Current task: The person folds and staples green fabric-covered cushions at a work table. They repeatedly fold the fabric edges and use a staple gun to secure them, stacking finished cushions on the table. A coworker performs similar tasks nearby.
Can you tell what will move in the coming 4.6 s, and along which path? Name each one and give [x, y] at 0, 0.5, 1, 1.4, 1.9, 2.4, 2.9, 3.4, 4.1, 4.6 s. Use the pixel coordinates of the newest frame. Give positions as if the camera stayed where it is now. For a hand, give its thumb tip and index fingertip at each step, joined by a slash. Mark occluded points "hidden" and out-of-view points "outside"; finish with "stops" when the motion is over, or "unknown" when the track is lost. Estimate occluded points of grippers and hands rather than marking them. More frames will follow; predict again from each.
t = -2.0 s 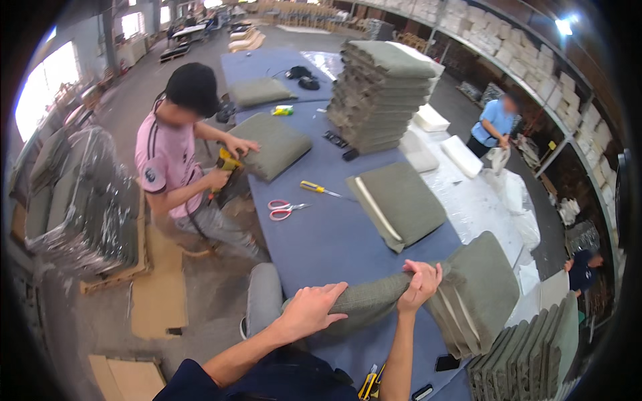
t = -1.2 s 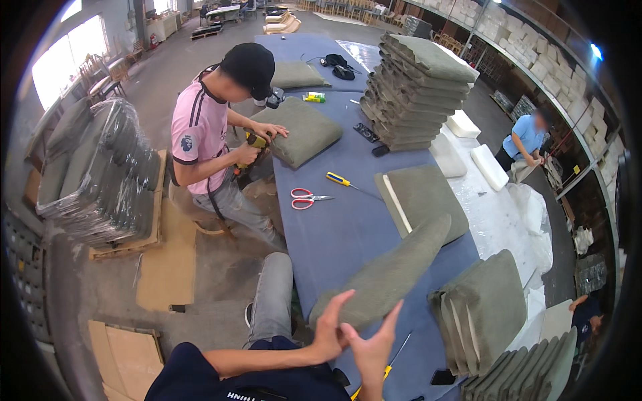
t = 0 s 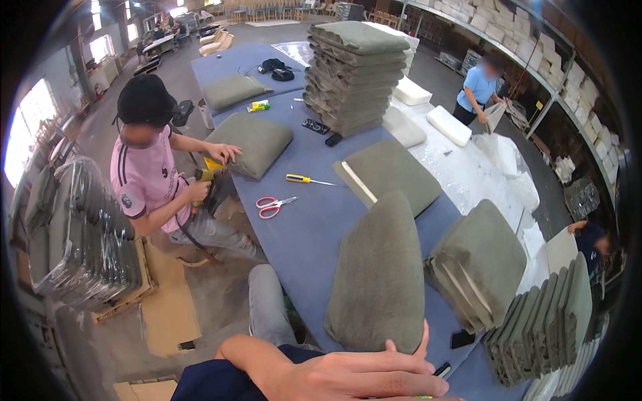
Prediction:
green fabric-covered cushion: [379, 278] [356, 280] [326, 287] [356, 266] [364, 242] [367, 230] [321, 274] [299, 303] stops
left hand: outside [373, 203]/[367, 198] [267, 207]/[282, 217] [289, 226]/[294, 233] [379, 232]/[382, 206] [376, 207]/[375, 200] [324, 294]/[329, 285] [318, 355]/[322, 342] [319, 352]/[326, 339] [341, 349]/[359, 330]
right hand: [384, 344]/[416, 324] [356, 344]/[388, 320] [361, 351]/[386, 322] [395, 266]/[400, 256] [387, 223]/[392, 212] [387, 193]/[390, 194] [345, 286]/[353, 286] [335, 288]/[342, 274] [325, 284]/[332, 287] [325, 278]/[333, 289]

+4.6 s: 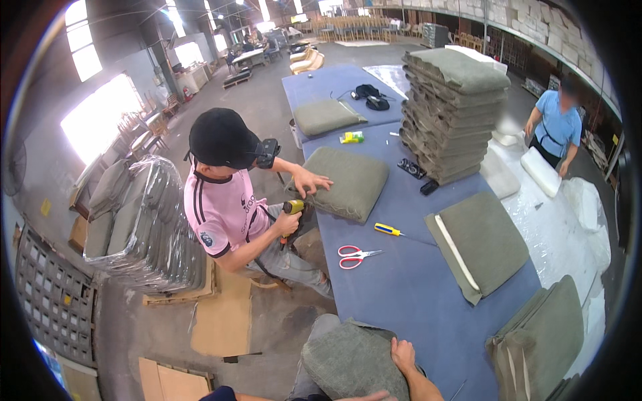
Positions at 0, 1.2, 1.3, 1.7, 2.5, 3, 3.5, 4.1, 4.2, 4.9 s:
green fabric-covered cushion: [353, 365] [427, 362] [429, 359] [431, 372] [437, 343] [431, 353] [395, 374] [417, 392] [421, 385] [420, 354]
left hand: outside [453, 378]/[472, 359] [456, 372]/[476, 352] [460, 383]/[457, 367] [473, 353]/[487, 338] [454, 357]/[451, 330] [346, 352]/[328, 329] [435, 367]/[437, 334] [465, 355]/[470, 327] [475, 334]/[463, 309]
right hand: [392, 338]/[397, 348] [458, 383]/[490, 371] [463, 377]/[490, 368] [462, 382]/[479, 379] [495, 342]/[496, 341] [498, 347]/[489, 359] [437, 382]/[426, 381] [459, 399]/[469, 354] [472, 378]/[481, 349] [501, 297]/[510, 280]

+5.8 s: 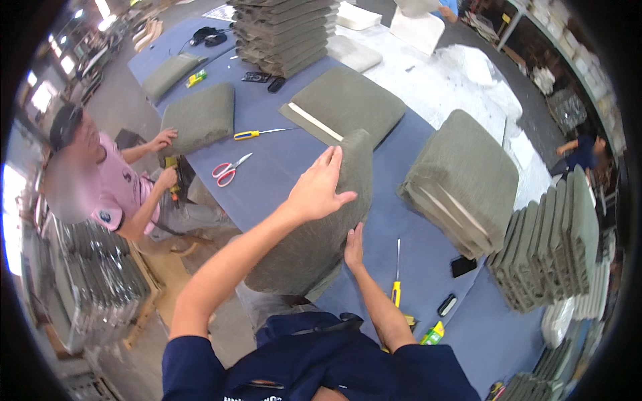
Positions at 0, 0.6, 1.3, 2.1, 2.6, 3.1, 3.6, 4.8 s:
green fabric-covered cushion: [313, 221] [299, 224] [293, 212] [300, 219] [306, 220] [352, 233] [340, 250] [320, 213]
left hand: [347, 187]/[337, 144] [303, 178]/[298, 175] [286, 199]/[274, 159] [285, 211]/[284, 201] [288, 230]/[273, 190] [321, 321]/[305, 283] [314, 306]/[308, 273] outside
right hand: [352, 226]/[361, 216] [318, 176]/[319, 150] [336, 224]/[346, 209] [303, 217]/[308, 191] [338, 233]/[348, 218] [351, 276]/[355, 265] [404, 231]/[414, 214] [301, 161]/[305, 162]

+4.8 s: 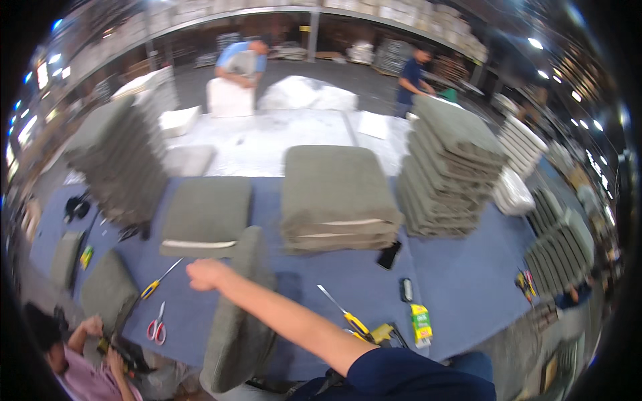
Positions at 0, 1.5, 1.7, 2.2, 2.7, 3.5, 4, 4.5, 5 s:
green fabric-covered cushion: [241, 313] [231, 317] [227, 316] [219, 317] [228, 319] [225, 318] [222, 306] [239, 306] [241, 307]
right hand: [197, 284]/[202, 282] [176, 273]/[182, 278] [173, 273]/[180, 278] [168, 277]/[174, 281] [174, 274]/[183, 279] [205, 269]/[209, 269] [221, 281]/[212, 271] [270, 300]/[271, 283] [252, 224]/[243, 231]

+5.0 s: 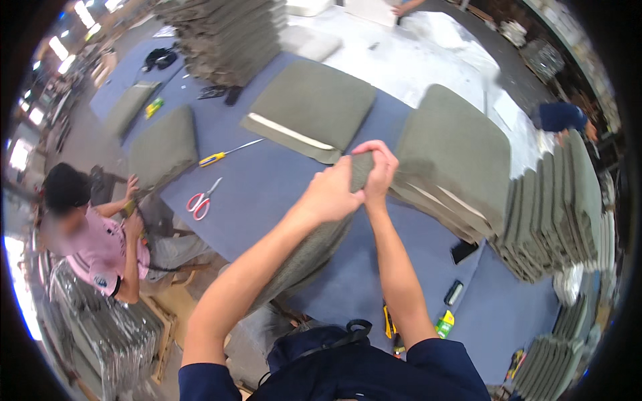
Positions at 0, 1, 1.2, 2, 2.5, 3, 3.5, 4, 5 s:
green fabric-covered cushion: [313, 236] [314, 246] [300, 240] [290, 234] [290, 237] [291, 232] [286, 236] [283, 237] [284, 243]
left hand: [358, 193]/[345, 160] outside unknown
right hand: [376, 149]/[359, 150] [282, 195]/[291, 193] [266, 184]/[275, 181] [255, 172]/[265, 176] [253, 166]/[262, 172] [254, 164]/[266, 170] [251, 164]/[261, 167] [247, 162]/[257, 166] [254, 165]/[262, 171]

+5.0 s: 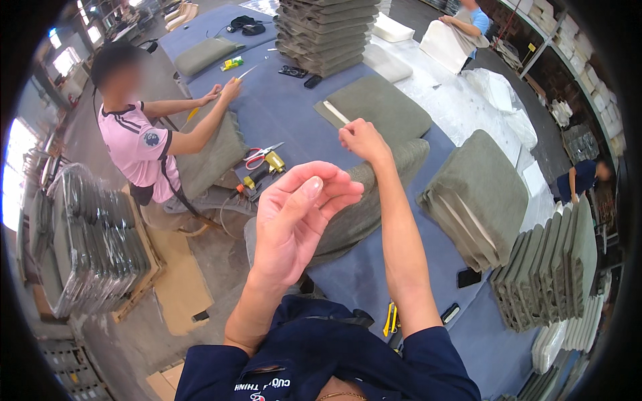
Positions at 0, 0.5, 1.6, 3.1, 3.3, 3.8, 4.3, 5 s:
green fabric-covered cushion: [339, 206] [351, 200] [362, 205] [362, 197] [363, 191] [365, 196] [360, 188] [351, 194]
left hand: [309, 181]/[332, 168] [360, 185]/[349, 158] [343, 234]/[342, 191] [415, 144]/[412, 153] [404, 142]/[393, 141] [410, 161]/[392, 134] [394, 166]/[389, 139] [390, 180]/[380, 154]
right hand: [342, 132]/[344, 141] [378, 116]/[370, 121] [385, 208]/[405, 189] [432, 158]/[429, 143] [413, 159]/[417, 144] [417, 134]/[412, 128] [408, 132]/[400, 138] [417, 158]/[417, 142]

